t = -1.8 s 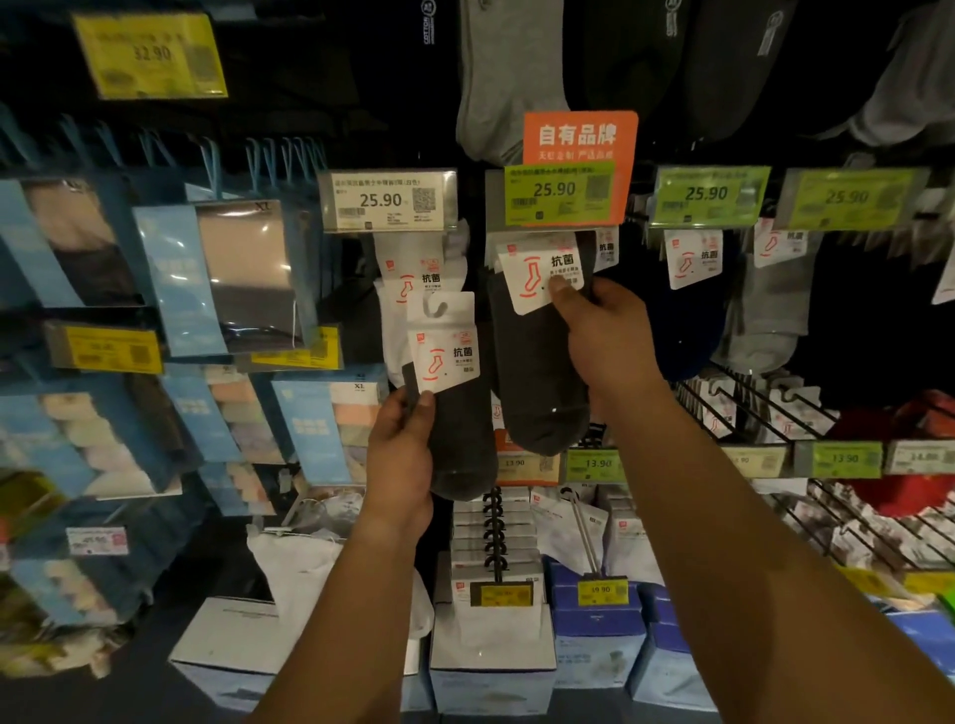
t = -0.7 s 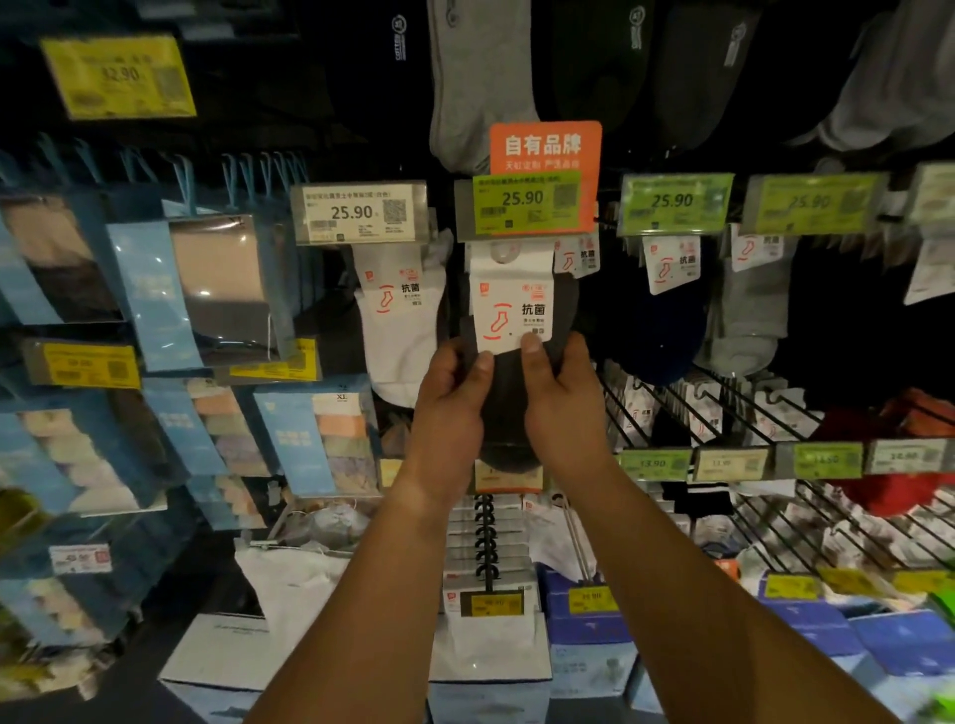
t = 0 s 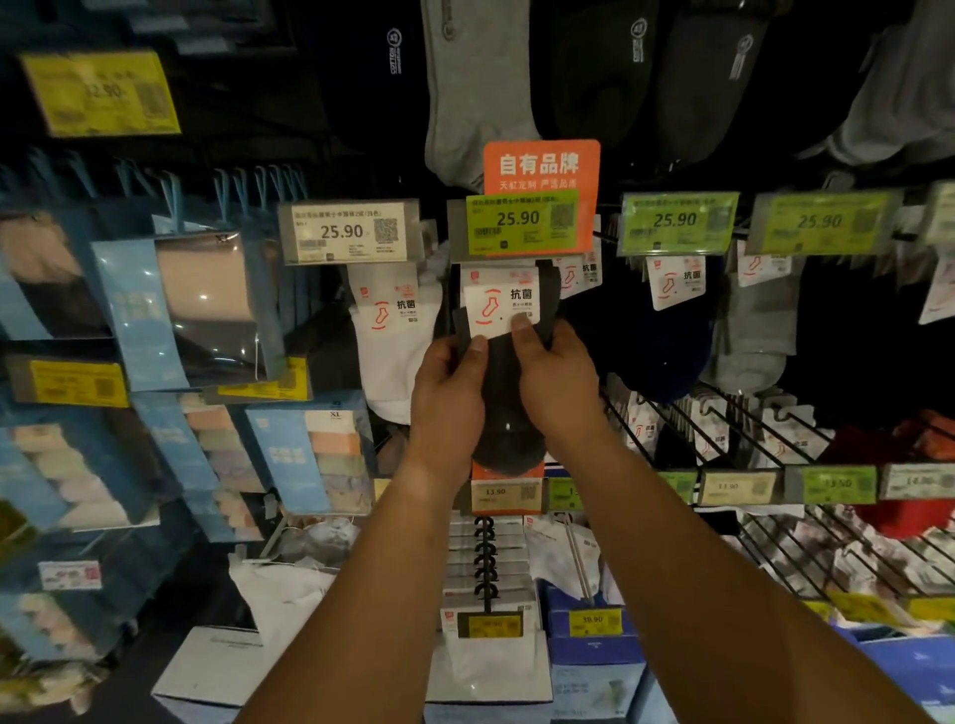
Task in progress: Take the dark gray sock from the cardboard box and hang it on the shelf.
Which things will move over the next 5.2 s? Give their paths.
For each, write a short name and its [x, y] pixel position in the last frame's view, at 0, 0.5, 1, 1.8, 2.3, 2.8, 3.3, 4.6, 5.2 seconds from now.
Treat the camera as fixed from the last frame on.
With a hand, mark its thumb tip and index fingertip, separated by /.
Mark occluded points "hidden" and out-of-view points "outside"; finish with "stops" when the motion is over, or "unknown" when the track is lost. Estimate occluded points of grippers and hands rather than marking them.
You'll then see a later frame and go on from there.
dark gray socks with white label: [504, 366] [501, 344] stops
left hand: [477, 344]/[485, 335] [499, 376]/[474, 367] [556, 396]/[522, 386] outside unknown
right hand: [519, 314]/[516, 316] [509, 365]/[522, 383] [601, 404]/[621, 415] unknown

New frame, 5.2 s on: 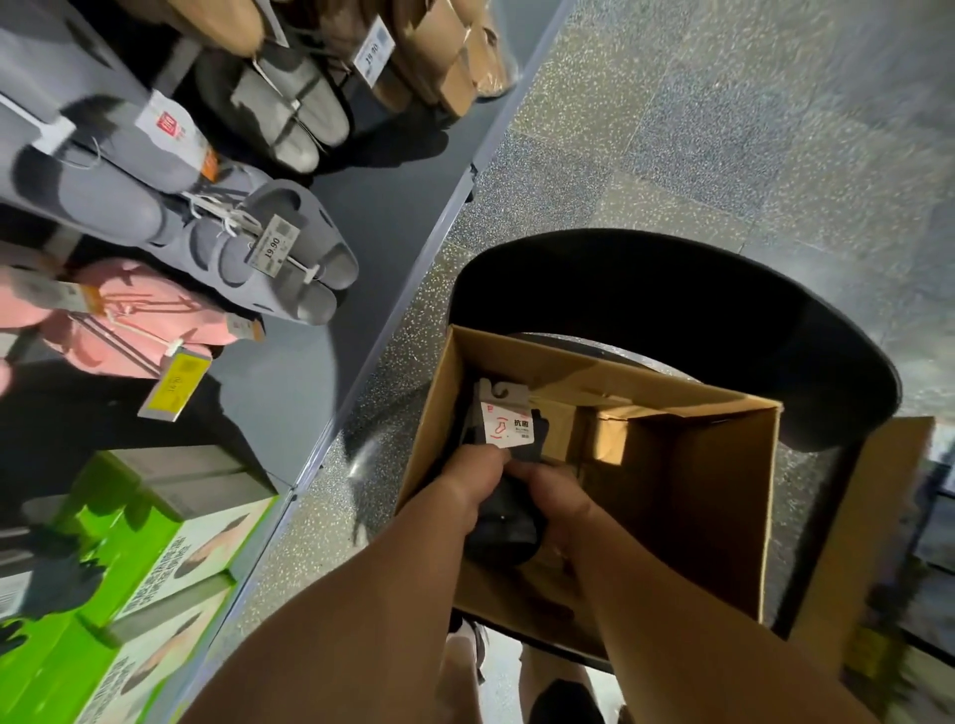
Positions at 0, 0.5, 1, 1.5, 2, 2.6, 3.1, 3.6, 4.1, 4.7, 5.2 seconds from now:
dark gray socks with white label: [506, 470] [545, 515] outside hidden hidden hidden hidden hidden hidden hidden hidden
left hand: [509, 456]/[515, 452] [539, 476]/[536, 481] outside/[496, 688] unknown
right hand: [501, 466]/[504, 466] [533, 499]/[541, 478] outside/[536, 678] unknown

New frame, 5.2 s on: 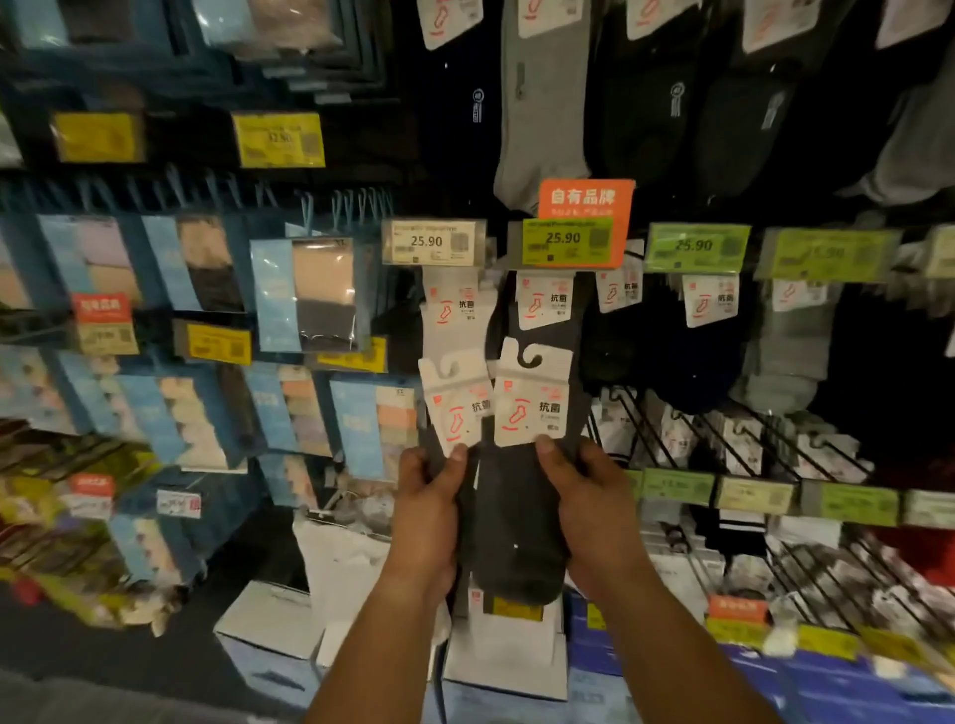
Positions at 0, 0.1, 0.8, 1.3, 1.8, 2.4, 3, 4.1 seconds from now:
dark gray socks with white label: [525, 470] [536, 457] [538, 364] [541, 358] [530, 329] [530, 329] hidden hidden
dark gray socks with white label: [457, 455] [456, 459] [445, 452] [444, 453] [461, 450] [528, 442] [549, 366] hidden
dark gray socks with white label: hidden hidden hidden hidden hidden [465, 448] [463, 441] [553, 372]
left hand: [463, 449]/[458, 443] [444, 443]/[438, 440] [428, 437]/[420, 432] [427, 441]/[419, 437] [447, 440]/[431, 433] [448, 435]/[456, 413] [441, 428]/[447, 407] [534, 352]/[546, 332]
right hand: [537, 439]/[535, 431] [552, 421]/[552, 410] [554, 331]/[551, 317] [555, 321]/[552, 316] [503, 396]/[514, 404] [541, 421]/[550, 405] [565, 335]/[573, 330] [577, 348]/[573, 340]

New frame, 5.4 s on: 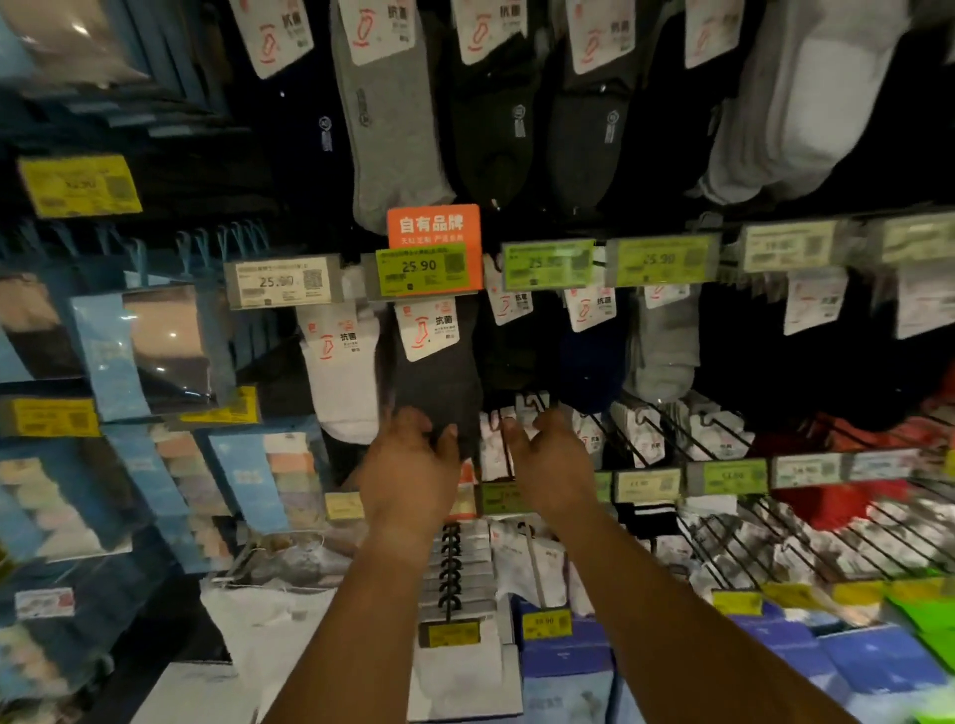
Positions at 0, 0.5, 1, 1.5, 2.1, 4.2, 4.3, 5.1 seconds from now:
left hand: [456, 427]/[435, 430] outside outside outside outside outside outside outside
right hand: [516, 419]/[538, 425] outside outside unknown

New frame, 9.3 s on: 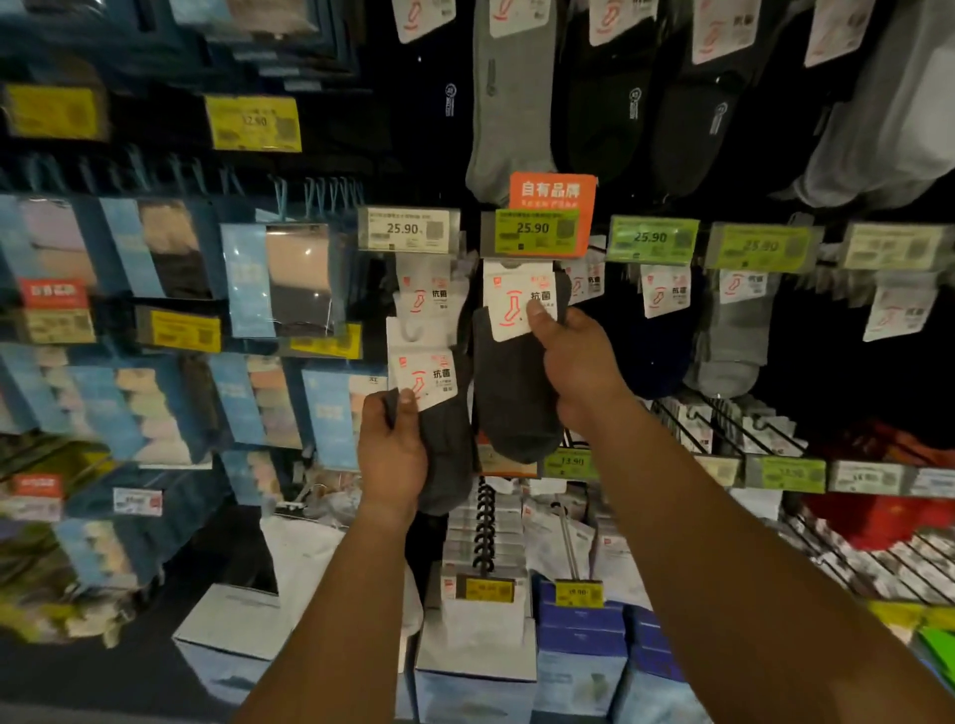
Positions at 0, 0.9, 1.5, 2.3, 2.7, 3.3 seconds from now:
dark gray socks with white label: [521, 358] [518, 336] hidden hidden hidden hidden
dark gray socks with white label: [431, 418] [438, 402] [516, 375] [525, 349] [516, 342] [517, 345]
left hand: [402, 391]/[403, 400] [409, 375]/[413, 380] [491, 354]/[501, 350] [498, 312]/[510, 306] [495, 299]/[492, 321] [502, 365]/[471, 369]
right hand: [527, 306]/[519, 311] [522, 280]/[528, 299] [530, 349]/[535, 354] [539, 300]/[551, 305] [529, 294]/[541, 310] [537, 361]/[555, 378]

